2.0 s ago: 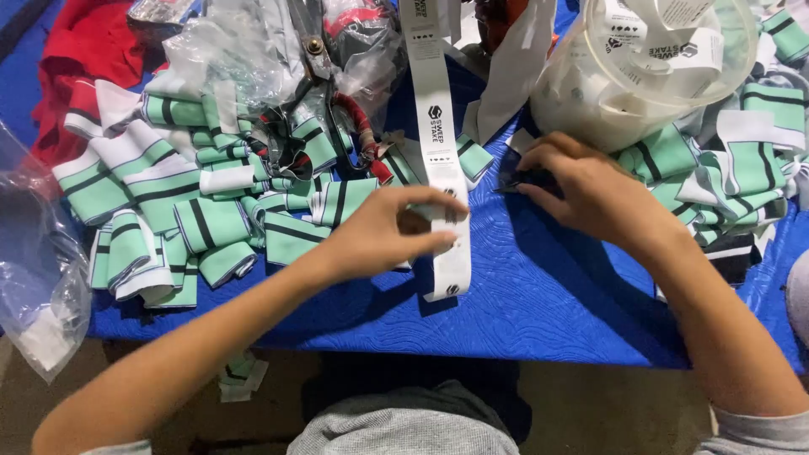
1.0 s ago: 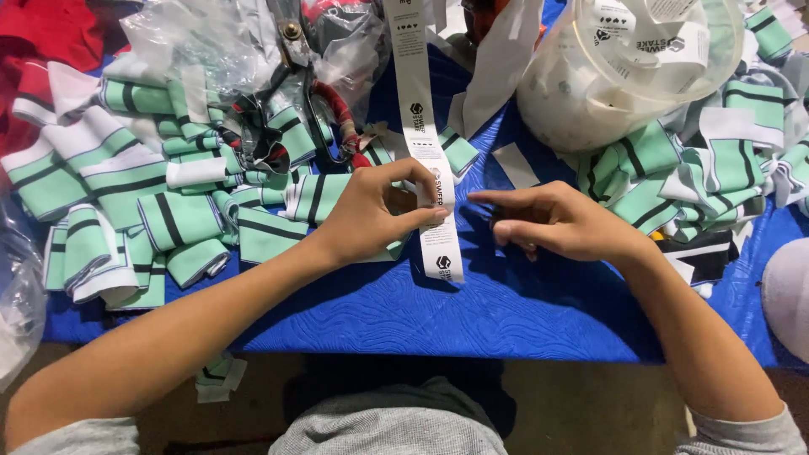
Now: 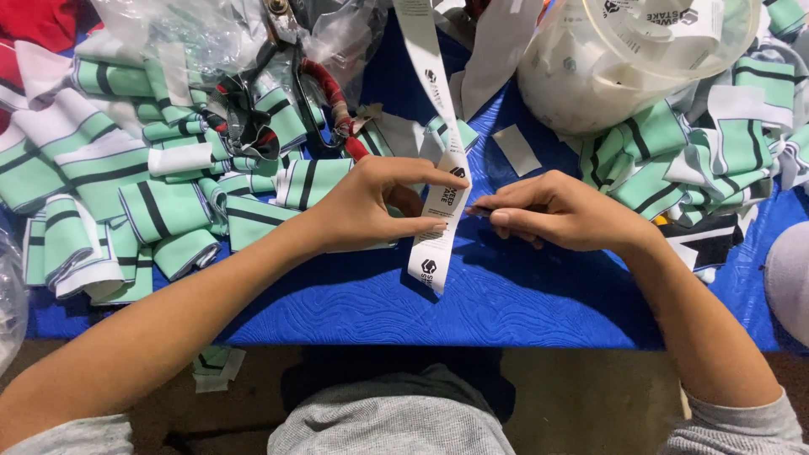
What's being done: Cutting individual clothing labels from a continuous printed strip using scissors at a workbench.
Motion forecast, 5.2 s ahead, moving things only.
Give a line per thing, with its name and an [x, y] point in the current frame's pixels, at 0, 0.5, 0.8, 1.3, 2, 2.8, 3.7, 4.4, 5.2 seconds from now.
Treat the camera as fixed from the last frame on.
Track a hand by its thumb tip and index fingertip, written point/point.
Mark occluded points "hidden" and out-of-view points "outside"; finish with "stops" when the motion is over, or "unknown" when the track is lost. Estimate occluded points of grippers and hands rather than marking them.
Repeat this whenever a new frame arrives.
small red and black thread snips: [483, 212] [476, 218] [474, 218] [472, 219] [469, 218] stops
right hand: [494, 218]/[465, 211] [482, 222]/[471, 235] [480, 221]/[489, 252] [479, 221]/[478, 247] [478, 223]/[488, 254] [470, 221]/[502, 253] [466, 219]/[497, 250] [467, 221]/[495, 251] [472, 219]/[488, 249]

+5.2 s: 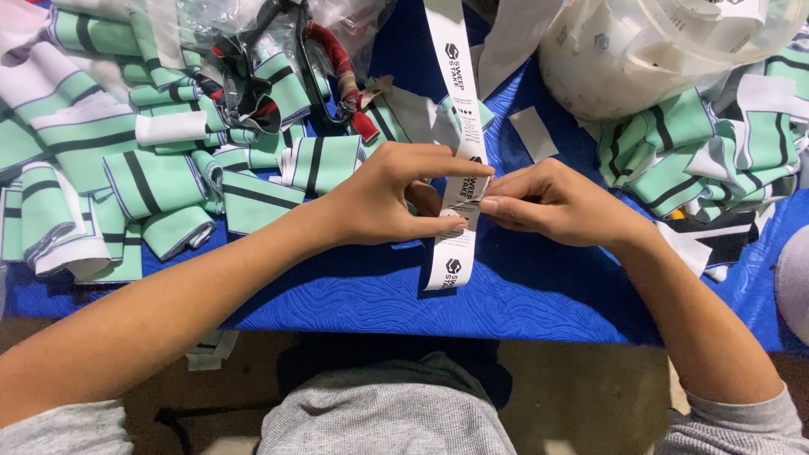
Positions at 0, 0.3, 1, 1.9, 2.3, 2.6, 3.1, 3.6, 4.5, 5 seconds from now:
right hand: [484, 206]/[500, 238] [483, 208]/[498, 243] [482, 206]/[495, 241] [480, 207]/[503, 242] [476, 206]/[499, 240] [477, 206]/[494, 239] [475, 205]/[494, 239] [475, 207]/[477, 233] [469, 207]/[495, 242] [466, 208]/[498, 243]

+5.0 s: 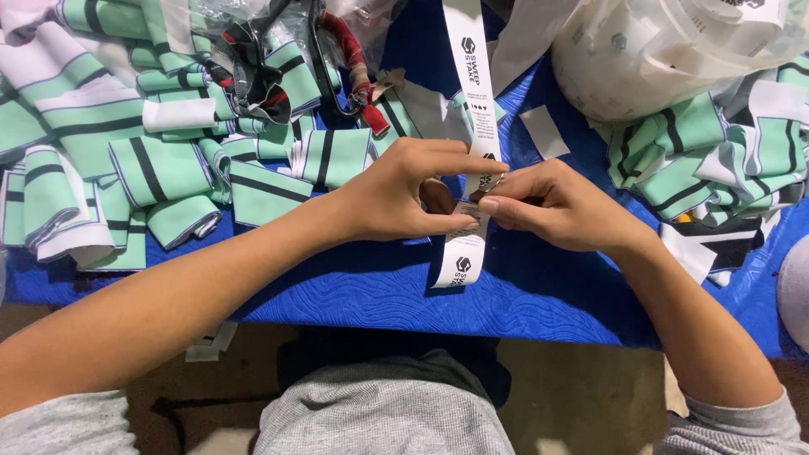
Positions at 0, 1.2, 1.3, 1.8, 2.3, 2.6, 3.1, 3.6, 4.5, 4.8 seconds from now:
long white printed label strip: [479, 104] [445, 64] stops
small red and black thread snips: [482, 197] [548, 168] [543, 156] [516, 163] [515, 168] [514, 168] stops
single white clothing label: hidden [456, 199] [454, 185] [444, 142] [447, 150] stops
left hand: [473, 219]/[510, 164] [486, 183]/[493, 170] [479, 164]/[488, 152] [463, 141]/[468, 131] [477, 156]/[483, 141] stops
right hand: [476, 205]/[507, 241] [505, 172]/[504, 172] [515, 161]/[496, 157] [506, 174]/[490, 145] [499, 173]/[485, 145] stops

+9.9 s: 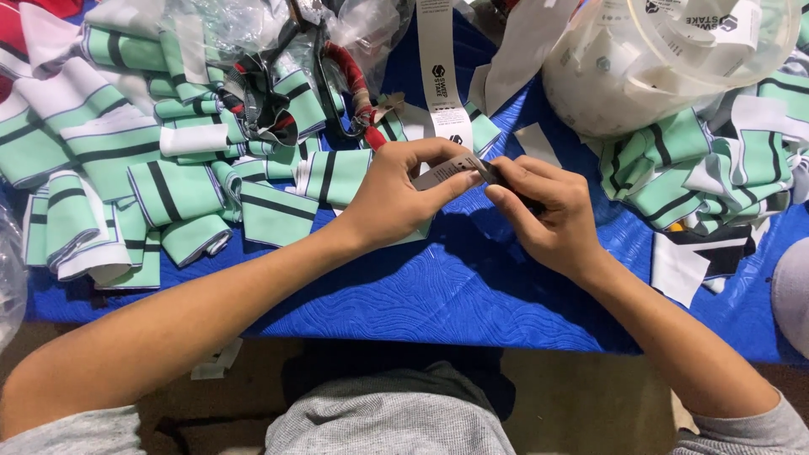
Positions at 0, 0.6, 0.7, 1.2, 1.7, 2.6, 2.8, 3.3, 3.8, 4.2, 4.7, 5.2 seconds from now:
long white printed label strip: [441, 88] [441, 88] [441, 88] [441, 88] [441, 88] [441, 88] [441, 88] [441, 88] [441, 88] [441, 88] [442, 47] [448, 42]
small red and black thread snips: [504, 182] [504, 182] [504, 181] [505, 181] [504, 182] [503, 182] [504, 182] [527, 161] [519, 182] stops
single white clothing label: [446, 171] [447, 172] [446, 171] [447, 173] [448, 175] [447, 178] [447, 178] [453, 179] [460, 175] [535, 127] [687, 1] outside
left hand: [476, 174]/[485, 164] [475, 176]/[485, 164] [476, 178]/[485, 164] [476, 178]/[485, 164] [475, 182]/[487, 167] [475, 184]/[488, 168] [478, 185]/[491, 169] [467, 151]/[478, 154] [467, 146]/[473, 135] [466, 144]/[472, 114] [450, 172]/[469, 135] [451, 162]/[464, 143]
right hand: [490, 187]/[478, 161] [491, 184]/[479, 164] [491, 184]/[479, 164] [492, 183]/[479, 163] [488, 184]/[478, 159] [489, 183]/[479, 163] [489, 181]/[479, 163] [508, 156]/[503, 133] [501, 211]/[505, 211] [574, 168]/[543, 130] outside [684, 0]/[712, 85]

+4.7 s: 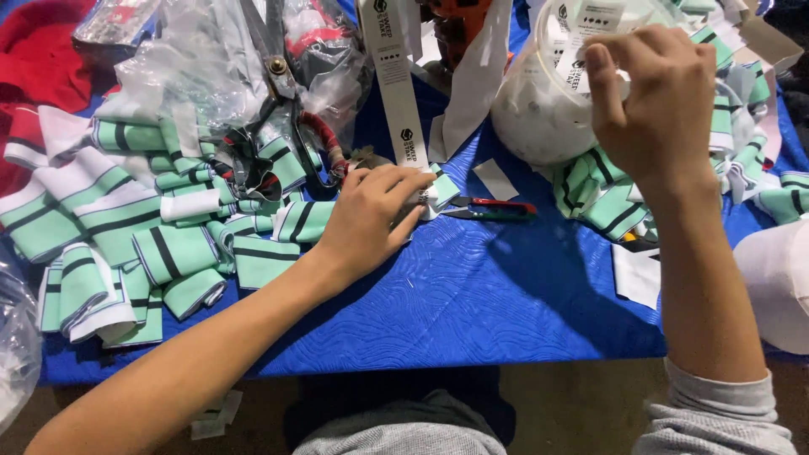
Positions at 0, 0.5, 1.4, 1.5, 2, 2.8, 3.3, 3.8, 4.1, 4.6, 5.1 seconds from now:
long white printed label strip: [399, 107] [402, 105] [416, 162] [408, 166] [390, 169] [404, 157] [414, 150] [426, 161] [418, 154] [411, 171] [426, 182]
small red and black thread snips: [490, 210] [490, 210] [490, 210] [490, 210] [490, 210] [480, 207] [510, 155] [477, 187] [465, 205] [492, 236] [481, 186]
single white clothing label: [587, 57] [574, 34] stops
left hand: [420, 210]/[432, 176] [418, 202]/[426, 185] [399, 185]/[394, 161] [395, 165]/[368, 136] [389, 156]/[385, 140] [415, 198]/[418, 165] [425, 216]/[430, 183] [451, 256]/[460, 227] [423, 196]/[424, 169] [408, 186]/[400, 131] [439, 255]/[451, 192]
right hand: [593, 51]/[585, 51] [579, 59]/[622, 118] [425, 216]/[425, 234] [418, 230]/[416, 242] [415, 301]/[411, 293] [482, 223]/[489, 199] [498, 169]/[497, 149] [437, 193]/[450, 214] [425, 224]/[444, 237] [463, 262]/[457, 272] [449, 191]/[451, 208]

